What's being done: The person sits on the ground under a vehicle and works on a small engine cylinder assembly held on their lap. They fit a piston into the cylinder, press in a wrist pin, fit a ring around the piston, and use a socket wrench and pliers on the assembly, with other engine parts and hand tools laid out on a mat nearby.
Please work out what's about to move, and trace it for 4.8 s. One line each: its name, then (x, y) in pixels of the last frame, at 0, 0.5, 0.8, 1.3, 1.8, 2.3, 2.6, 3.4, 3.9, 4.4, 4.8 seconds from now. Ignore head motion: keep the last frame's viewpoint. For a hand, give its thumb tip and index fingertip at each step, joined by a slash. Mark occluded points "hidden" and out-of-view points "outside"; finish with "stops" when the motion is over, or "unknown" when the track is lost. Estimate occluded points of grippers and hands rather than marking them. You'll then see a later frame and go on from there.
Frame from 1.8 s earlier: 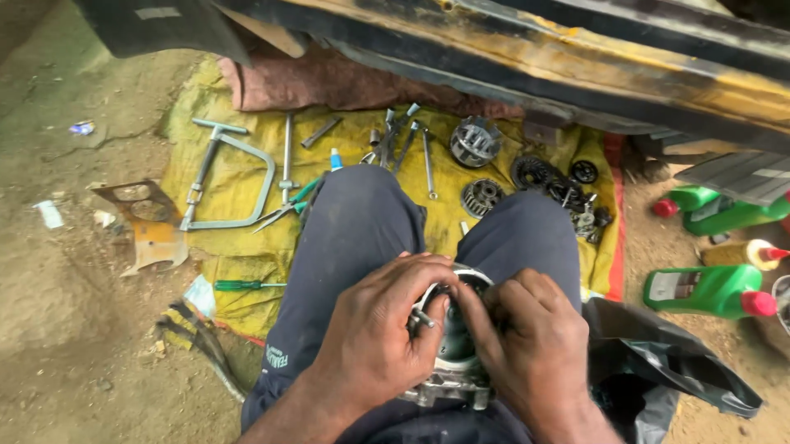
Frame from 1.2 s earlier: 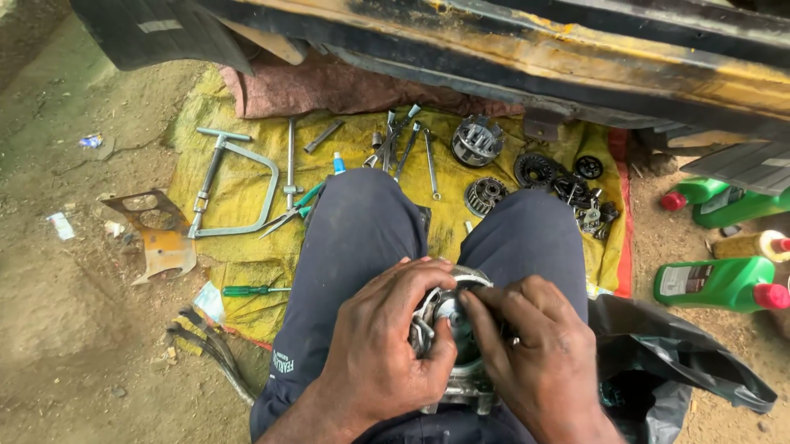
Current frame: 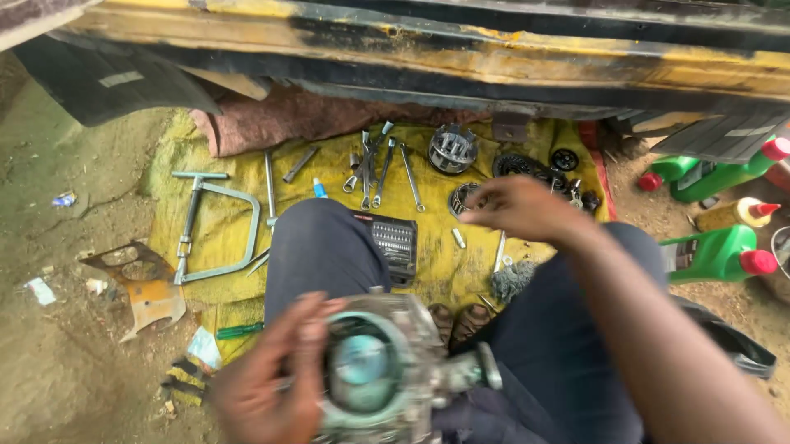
metal engine cylinder head: (380, 370) (302, 364) (301, 356) (272, 348) (273, 341) (277, 333) (289, 336) hidden (543, 330) (486, 270) (486, 270)
black socket set case: (389, 247) (358, 228) (365, 209) (359, 189) (369, 173) stops
red-handled ratchet with black driver extension: hidden hidden (333, 238) (333, 238) (333, 238) (333, 238) (331, 242) (473, 130) outside (427, 86) (236, 21)
left hand: (314, 326)/(317, 303) (210, 368)/(190, 333) (215, 361)/(209, 330) (192, 347)/(188, 330) (195, 343)/(189, 322) (214, 333)/(202, 310) (230, 330)/(216, 310) (341, 396)/(254, 259) (494, 275)/(488, 246) (432, 143)/(437, 134) (190, 43)/(252, 122)
right hand: (464, 218)/(472, 205) (405, 249)/(403, 265) (423, 192)/(428, 213) (430, 147)/(423, 175) (349, 233)/(340, 236) (361, 226)/(351, 211) (362, 266)/(355, 249) (485, 129)/(474, 163) (615, 42)/(541, 97) (469, 129)/(468, 130) (515, 167)/(491, 137)

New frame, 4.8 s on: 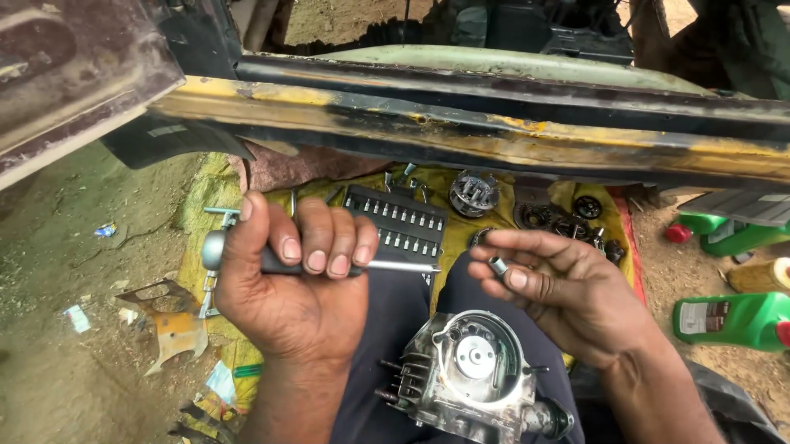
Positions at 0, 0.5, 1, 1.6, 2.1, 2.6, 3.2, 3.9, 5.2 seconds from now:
red-handled ratchet with black driver extension: (278, 257) (350, 255) (388, 260) (616, 223) (612, 284) (597, 290) (600, 291) (553, 311) (559, 340)
small chrome socket: (497, 265) (529, 265) (523, 272) hidden hidden hidden hidden hidden hidden
left hand: (238, 199)/(281, 259) (295, 192)/(337, 277) (316, 218)/(364, 290) (658, 290)/(646, 291) (643, 325)/(617, 308) (615, 313)/(595, 313) (616, 335)/(596, 278) (532, 338)/(554, 297) (547, 365)/(575, 313)
right hand: (516, 270)/(494, 239) (538, 282)/(538, 244) (518, 279)/(504, 258) (628, 239)/(640, 159) (647, 279)/(599, 235) (628, 290)/(580, 239) (640, 316)/(591, 244) (570, 332)/(541, 275) (585, 362)/(537, 324)

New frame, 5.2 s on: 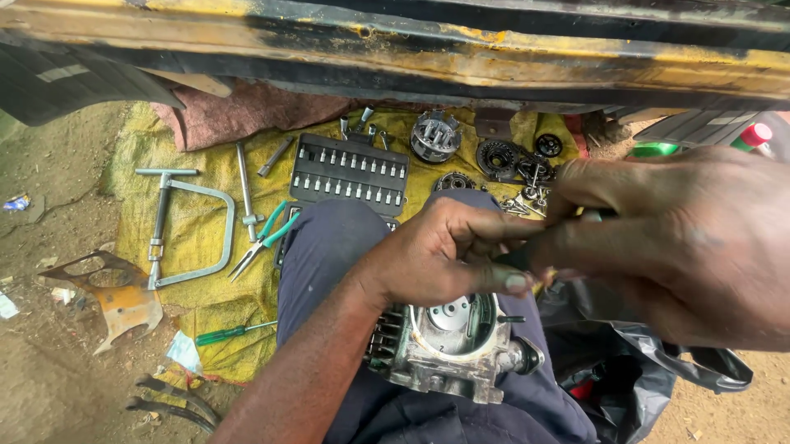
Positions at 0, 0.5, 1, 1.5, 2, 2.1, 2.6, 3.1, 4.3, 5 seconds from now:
metal engine cylinder head: (451, 339) (451, 339) (451, 339) (451, 339) (451, 339) (451, 339) (451, 339) (451, 339) (422, 376) (393, 348)
red-handled ratchet with black driver extension: (543, 249) (529, 250) (581, 241) (571, 240) (557, 248) (577, 250) (551, 255) (561, 251) (615, 394) (564, 424)
left hand: (523, 289)/(550, 234) (522, 293)/(549, 244) (515, 284)/(538, 241) (518, 293)/(539, 253) (524, 304)/(536, 280) (527, 311)/(537, 285) (529, 314)/(539, 293) (522, 312)/(538, 282) (531, 394)/(542, 346) (542, 435)/(537, 400)
right hand: (563, 281)/(511, 247) (542, 289)/(523, 241) (599, 288)/(557, 214) (606, 253)/(558, 185) (602, 279)/(544, 212) (593, 281)/(555, 222) (609, 272)/(560, 203) (623, 287)/(520, 252) (686, 330)/(641, 294) (574, 348)/(576, 343)

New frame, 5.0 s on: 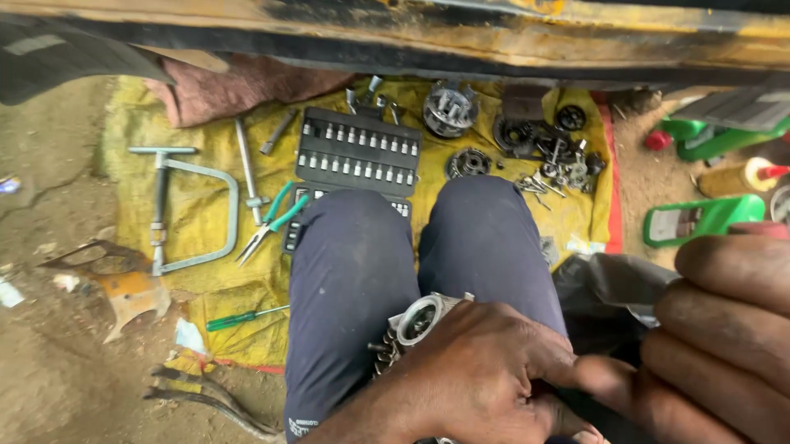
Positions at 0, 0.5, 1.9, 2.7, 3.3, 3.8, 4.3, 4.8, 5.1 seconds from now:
metal engine cylinder head: (426, 352) (412, 347) (474, 309) (471, 305) (460, 309) (454, 274) (495, 274) (480, 295) (462, 295)
red-handled ratchet with black driver extension: (599, 413) (589, 417) (372, 169) stops
small dark screw: hidden hidden hidden hidden hidden hidden hidden (643, 300) (549, 274)
left hand: (594, 443)/(584, 402) (564, 436)/(602, 419) (327, 209)/(327, 193) (346, 247)/(341, 218) (480, 300)/(462, 259) (441, 233)/(426, 184) (488, 259)/(464, 179) (464, 274)/(446, 193) (454, 290)/(447, 217)
right hand: (628, 346)/(632, 342) (618, 349)/(680, 391) (537, 317)/(495, 272) (552, 215)/(554, 210) (529, 206)/(527, 204) (518, 245)/(505, 238) outside (676, 322)/(657, 312) (571, 285)/(563, 276)

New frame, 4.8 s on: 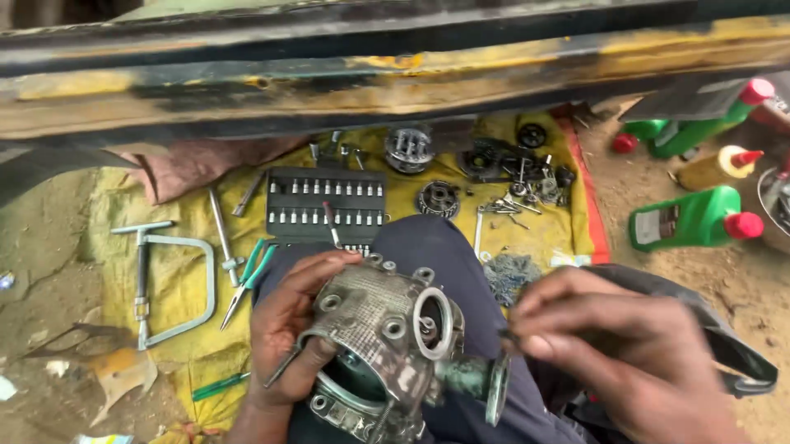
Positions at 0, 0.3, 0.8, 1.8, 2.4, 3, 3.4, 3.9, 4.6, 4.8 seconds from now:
metal engine cylinder head: (377, 345) (360, 347) stops
small dark screw: (509, 337) (435, 318) hidden hidden hidden hidden hidden hidden hidden hidden
left hand: (330, 332)/(328, 251) (321, 348)/(333, 273) (322, 353)/(332, 278) (336, 356)/(333, 278) (330, 354)/(332, 275) (335, 356)/(335, 276) (329, 358)/(331, 276) (334, 358)/(335, 275) stops
right hand: (539, 357)/(521, 349) (456, 326)/(448, 318) (430, 334)/(423, 320) (433, 338)/(424, 307) (438, 324)/(425, 307) (439, 332)/(426, 314) (436, 331)/(445, 312) (432, 328)/(438, 306) (439, 329)/(436, 307) (442, 333)/(438, 311)

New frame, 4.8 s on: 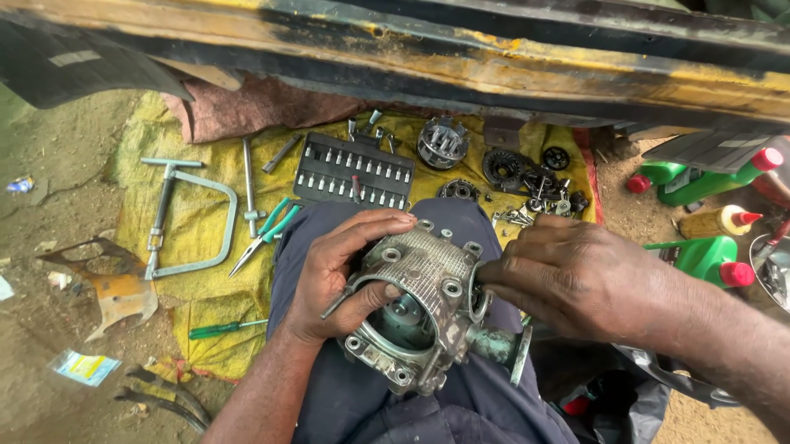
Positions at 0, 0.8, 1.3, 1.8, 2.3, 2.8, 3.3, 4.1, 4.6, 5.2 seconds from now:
right hand: (497, 303)/(495, 283) (501, 296)/(496, 279) (483, 297)/(490, 277) (492, 303)/(486, 276) (491, 301)/(486, 277) (493, 305)/(484, 275) (490, 306)/(488, 283) (494, 285)/(501, 281) (498, 288)/(496, 276) (481, 294)/(490, 277)

